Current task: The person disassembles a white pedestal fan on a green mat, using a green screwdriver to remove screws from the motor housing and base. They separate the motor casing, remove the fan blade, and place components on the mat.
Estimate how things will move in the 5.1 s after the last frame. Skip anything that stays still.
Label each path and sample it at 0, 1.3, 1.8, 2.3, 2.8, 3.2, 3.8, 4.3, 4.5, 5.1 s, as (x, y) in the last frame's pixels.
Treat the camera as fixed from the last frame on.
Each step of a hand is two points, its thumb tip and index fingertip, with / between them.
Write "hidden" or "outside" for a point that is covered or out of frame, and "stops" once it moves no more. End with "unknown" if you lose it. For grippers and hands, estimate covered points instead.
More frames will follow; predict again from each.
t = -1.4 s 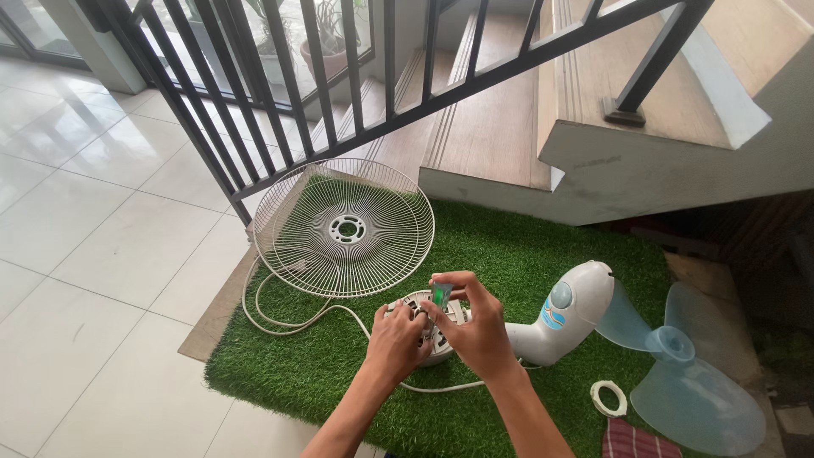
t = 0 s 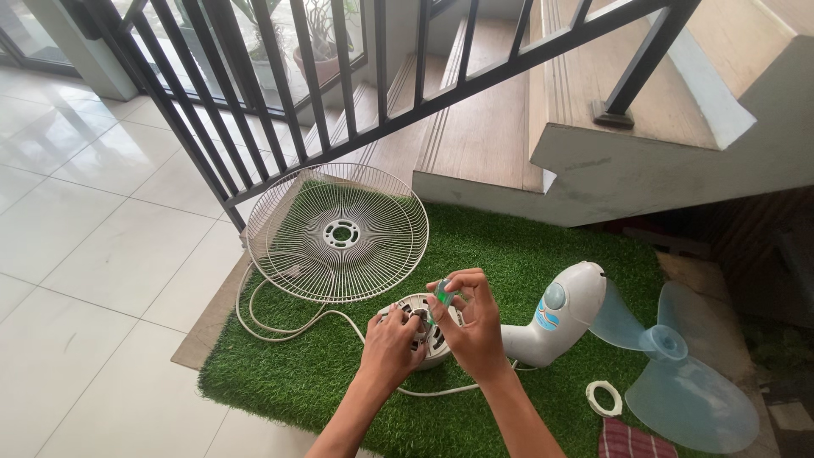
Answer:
green-handled screwdriver: (441, 296) (429, 304) (438, 302) (434, 303) (441, 298) (452, 307) (472, 317) (497, 316) (506, 335) (482, 352)
white fan body with motor housing: (524, 342) (522, 342) (522, 345) (521, 344) (523, 342) (526, 343) (538, 343) (556, 327) (547, 339) (525, 345)
left hand: (422, 345)/(415, 323) (424, 348)/(413, 324) (422, 351)/(413, 333) (424, 350)/(414, 330) (426, 347)/(417, 340) (426, 348)/(420, 339) (427, 348)/(418, 343) stops
right hand: (429, 301)/(446, 292) (413, 320)/(429, 287) (420, 312)/(431, 280) (421, 313)/(433, 284) (433, 311)/(439, 287) (442, 317)/(450, 293) (474, 321)/(471, 305) (496, 320)/(495, 303) (486, 338)/(483, 313) (474, 355)/(467, 313)

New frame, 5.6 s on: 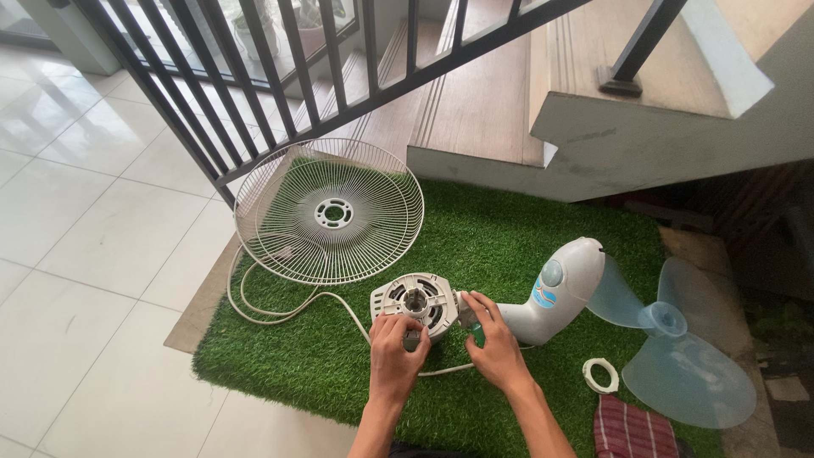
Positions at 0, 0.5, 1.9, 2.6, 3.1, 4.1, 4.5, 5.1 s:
green-handled screwdriver: (477, 333) (476, 338) (548, 362) (599, 420) (591, 393) (468, 326) (457, 325) (443, 324)
left hand: (423, 333)/(418, 332) (424, 340)/(419, 324) (412, 334)/(405, 298) (420, 332)/(403, 286) (433, 342)/(414, 307) (438, 346)/(406, 314) stops
right hand: (469, 339)/(463, 294) (468, 339)/(463, 294) (522, 352)/(527, 348) (575, 380)/(577, 386) (592, 347)/(575, 361) (470, 326)/(461, 313) (455, 333)/(452, 314) (424, 324)/(444, 322)

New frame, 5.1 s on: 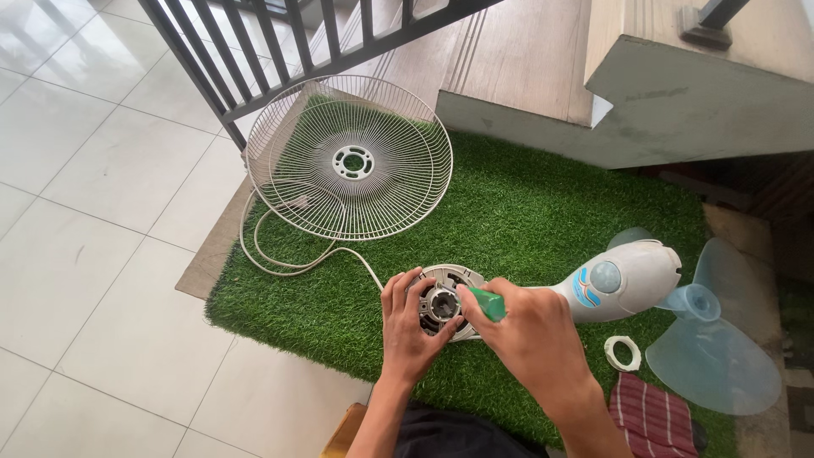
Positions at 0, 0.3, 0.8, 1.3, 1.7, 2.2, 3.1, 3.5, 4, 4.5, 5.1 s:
green-handled screwdriver: (483, 302) (476, 302) (468, 306) (464, 301) (457, 311) (460, 311) (462, 296) (461, 296) (469, 299) (465, 305) (472, 300)
right hand: (462, 300)/(484, 298) (455, 299)/(478, 303) (456, 320)/(468, 295) (447, 317)/(465, 289) (448, 330)/(449, 300) (441, 319)/(458, 298) (459, 312)/(457, 284) (460, 316)/(440, 281) (461, 316)/(449, 290) (450, 316)/(449, 294) (462, 317)/(448, 284)

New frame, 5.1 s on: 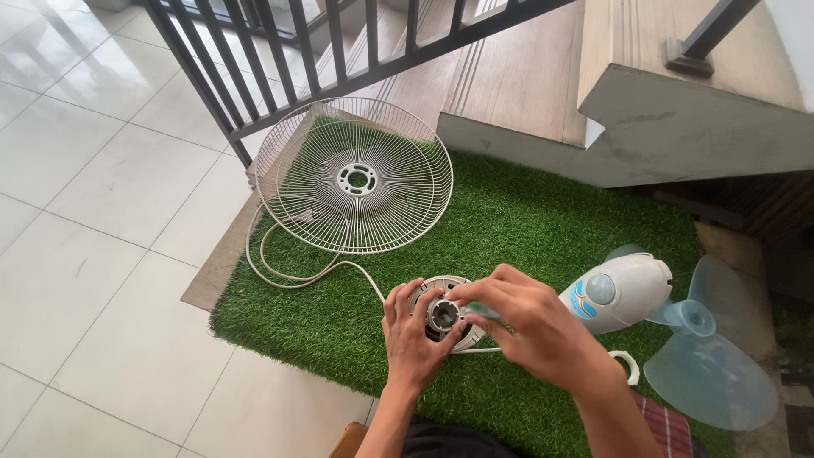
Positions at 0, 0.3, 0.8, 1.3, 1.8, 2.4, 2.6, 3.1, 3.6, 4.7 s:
green-handled screwdriver: (477, 308) (478, 285) (457, 302) (463, 291) (468, 298) (462, 300) (455, 303) (466, 302) (471, 308) (481, 311)
left hand: (465, 326)/(438, 295) (466, 326)/(438, 294) (465, 322)/(437, 291) (466, 326)/(436, 288) (466, 325)/(436, 288) (466, 324)/(439, 292) (464, 325)/(439, 291) (467, 323)/(429, 282) (470, 331)/(428, 279) (434, 299)/(434, 283)
right hand: (468, 324)/(455, 292) (462, 289)/(475, 269) (447, 319)/(444, 288) (451, 300)/(457, 272) (470, 311)/(463, 285) (464, 316)/(456, 293) (455, 317)/(446, 290) (469, 321)/(461, 293) (468, 330)/(456, 308) (473, 319)/(486, 305)

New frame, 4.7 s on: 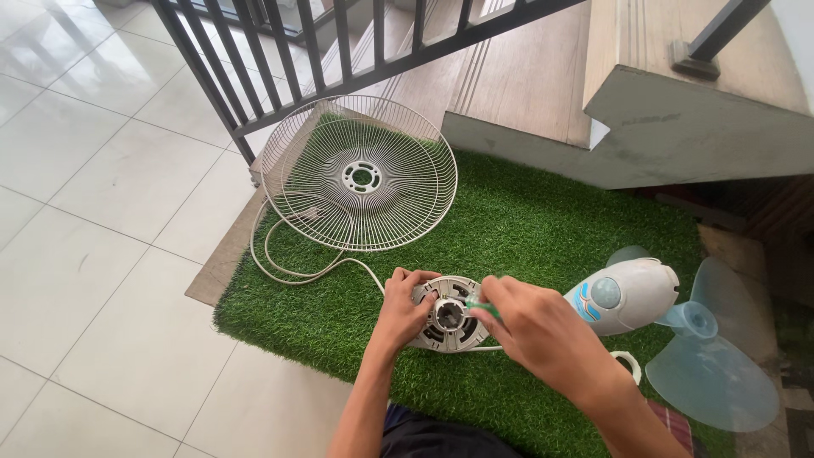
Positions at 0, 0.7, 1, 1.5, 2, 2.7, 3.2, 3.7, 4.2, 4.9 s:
green-handled screwdriver: (483, 308) (472, 316) (474, 304) (471, 307) (472, 310) (473, 304) stops
right hand: (475, 316)/(489, 302) (465, 329)/(478, 312) (461, 314)/(473, 286) (467, 321)/(465, 292) (460, 318)/(469, 296) stops

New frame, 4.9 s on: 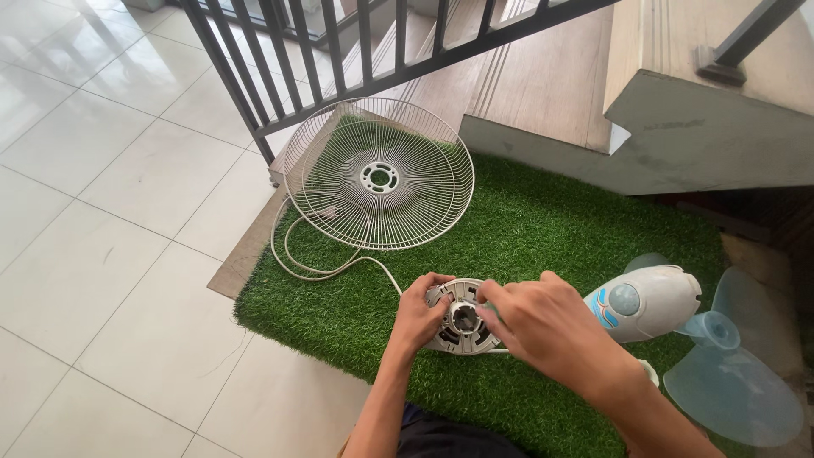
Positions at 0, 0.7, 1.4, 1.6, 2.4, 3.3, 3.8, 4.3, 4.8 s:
green-handled screwdriver: (487, 308) (488, 310) (509, 317) (520, 336) (516, 354) (509, 351) (511, 340) (502, 349) (503, 343)
white fan body with motor housing: (595, 308) (597, 306) (586, 301) (569, 310) stops
left hand: (452, 297)/(451, 281) (451, 297)/(450, 282) (450, 305)/(448, 288) (454, 313)/(454, 292) stops
right hand: (479, 314)/(489, 299) (470, 311)/(491, 294) (503, 325)/(517, 310) (522, 361)/(527, 342) (509, 365)/(522, 343) (502, 362)/(501, 335) (500, 341)/(514, 339) (489, 358)/(504, 338) (506, 371)/(508, 349)

